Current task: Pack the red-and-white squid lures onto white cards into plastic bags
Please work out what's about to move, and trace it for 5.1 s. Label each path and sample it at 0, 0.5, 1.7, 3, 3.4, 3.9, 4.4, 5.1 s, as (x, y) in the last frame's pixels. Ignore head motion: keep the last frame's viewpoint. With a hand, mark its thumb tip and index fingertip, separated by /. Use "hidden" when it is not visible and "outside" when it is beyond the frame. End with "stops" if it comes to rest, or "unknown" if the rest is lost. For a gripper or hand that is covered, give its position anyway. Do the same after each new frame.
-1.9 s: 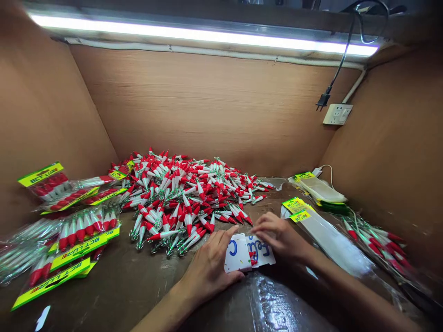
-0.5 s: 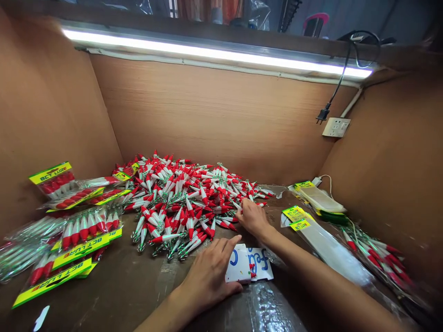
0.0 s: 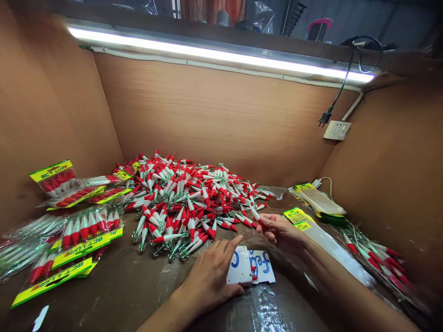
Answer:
red-and-white squid lure: (253, 269) (256, 265) (254, 271) (254, 271) (257, 267) (257, 266) (262, 270) (261, 274)
red-and-white squid lure: (255, 215) (255, 256) (253, 262) (253, 264) (256, 260) (257, 260) (261, 263) (261, 266)
red-and-white squid lure: hidden hidden (261, 216) (251, 254) (255, 253) (255, 251) (259, 255) (259, 259)
red-and-white squid lure: hidden hidden (243, 221) (244, 220) (256, 215) (264, 206) (258, 245) (259, 253)
left hand: (240, 293)/(243, 239) (241, 284)/(242, 235) (241, 292)/(243, 238) (237, 291)/(243, 237) (237, 282)/(247, 236) (238, 285)/(246, 236) (243, 285)/(247, 236) (244, 290)/(250, 254)
right hand: (259, 218)/(254, 222) (260, 253)/(260, 255) (263, 219)/(256, 224) (244, 222)/(245, 221) (259, 217)/(259, 218) (261, 206)/(260, 207) (263, 247)/(258, 244) (283, 231)/(281, 228)

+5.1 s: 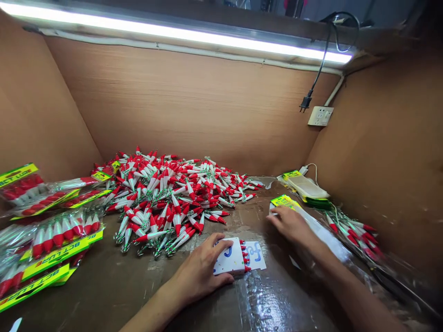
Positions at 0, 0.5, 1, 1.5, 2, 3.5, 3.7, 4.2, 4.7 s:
white folded card with blue lettering: (239, 256) (236, 256) (237, 258) (237, 258) (237, 258) (280, 253) (284, 260) (284, 267) (260, 264)
clear plastic bag with yellow header: (313, 227) (290, 222) (228, 223) (230, 232) (212, 266) (228, 249) (229, 249) (229, 253) (225, 251)
left hand: (229, 279)/(234, 245) (234, 266)/(225, 217) (215, 231)/(212, 224) (216, 232)/(213, 238) (215, 241)/(215, 241) (226, 265)/(232, 255) (225, 265)/(232, 258) (227, 260)/(233, 261) (236, 286)/(242, 253)
right hand: (268, 219)/(267, 217) (270, 213)/(266, 220) (256, 224)/(255, 225) (251, 230)/(248, 228) (241, 234)/(242, 236) (283, 267)/(282, 243) (293, 280)/(287, 242) (301, 291)/(284, 245) (275, 284)/(261, 237)

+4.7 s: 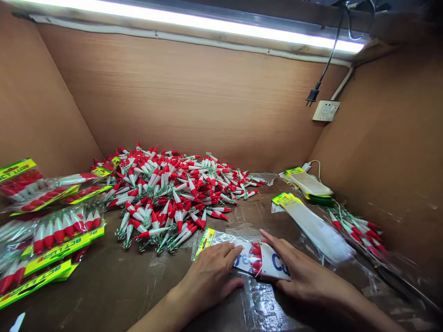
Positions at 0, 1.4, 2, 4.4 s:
white folded card with blue lettering: (264, 261) (255, 262) (245, 260) hidden
clear plastic bag with yellow header: (228, 248) (212, 255) (217, 257) hidden
left hand: (240, 283)/(245, 250) (244, 271)/(249, 273) (238, 295)/(237, 238) unknown
right hand: (279, 281)/(265, 234) (269, 282)/(250, 241) (262, 292)/(250, 258) (260, 239)/(254, 221)

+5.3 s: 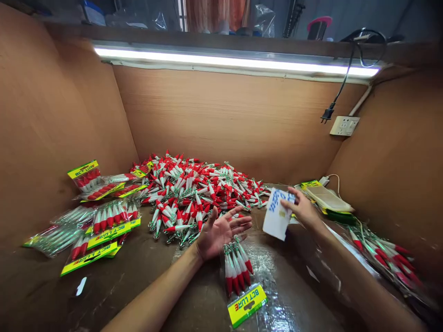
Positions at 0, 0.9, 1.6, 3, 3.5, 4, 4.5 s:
white folded card with blue lettering: (278, 213) (289, 219) stops
clear plastic bag with yellow header: (240, 280) (248, 250) (247, 255) (250, 262) (249, 263) (249, 260) (248, 271)
left hand: (218, 206)/(243, 208) (258, 241)/(253, 239) (260, 247)/(255, 247) (262, 252)/(256, 252) (256, 239)/(254, 249) (256, 245)/(246, 246) (255, 240)/(256, 239)
right hand: (281, 197)/(285, 187) (255, 241)/(258, 241) (269, 217)/(263, 221) (268, 237)/(264, 234) (266, 226)/(263, 232) (266, 224)/(262, 232) (260, 233)/(258, 238)

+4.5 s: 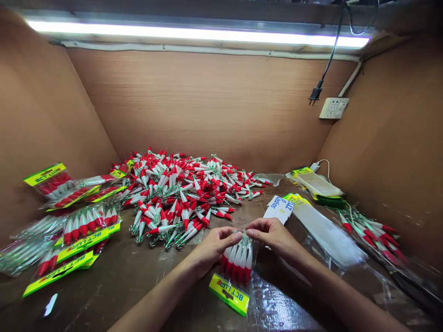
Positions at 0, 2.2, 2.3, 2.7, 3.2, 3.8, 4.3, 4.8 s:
clear plastic bag with yellow header: (235, 269) (237, 262) (239, 263) (231, 265) (243, 281) (240, 281) (240, 284) (240, 287)
left hand: (242, 237)/(244, 235) (235, 220)/(235, 216) (236, 221)/(236, 217) (235, 229)/(236, 222) (235, 241)/(236, 241) (235, 246)/(236, 244) (240, 267)/(242, 245) (237, 272)/(243, 251)

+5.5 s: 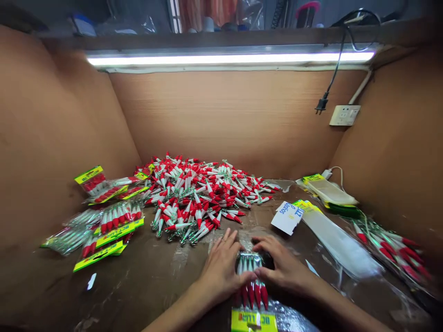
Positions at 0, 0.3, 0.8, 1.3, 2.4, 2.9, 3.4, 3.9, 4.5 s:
white folded card with blue lettering: (287, 217) (287, 217) (287, 213) (236, 247) (238, 247) (234, 246) (241, 248) (242, 245) (236, 244)
clear plastic bag with yellow header: (251, 290) (214, 235) (115, 175) stops
red-and-white squid lure: hidden hidden hidden (243, 206) (260, 233) (246, 250) stops
red-and-white squid lure: hidden hidden hidden hidden (257, 198) (257, 198) (261, 199) (258, 229) (244, 238)
left hand: (256, 278)/(248, 253) (200, 216)/(193, 209) (224, 219)/(221, 198) (241, 276)/(239, 226) (231, 272)/(235, 227) (234, 272)/(239, 225) (234, 273)/(239, 225) (235, 267)/(238, 223) (235, 267)/(239, 223)
right hand: (259, 269)/(254, 250) (273, 241)/(271, 221) (290, 226)/(284, 215) (246, 210)/(245, 208) (263, 228)/(263, 228) (248, 255)/(247, 260) (271, 197)/(264, 198) (272, 227)/(267, 228) (248, 248)/(247, 252)

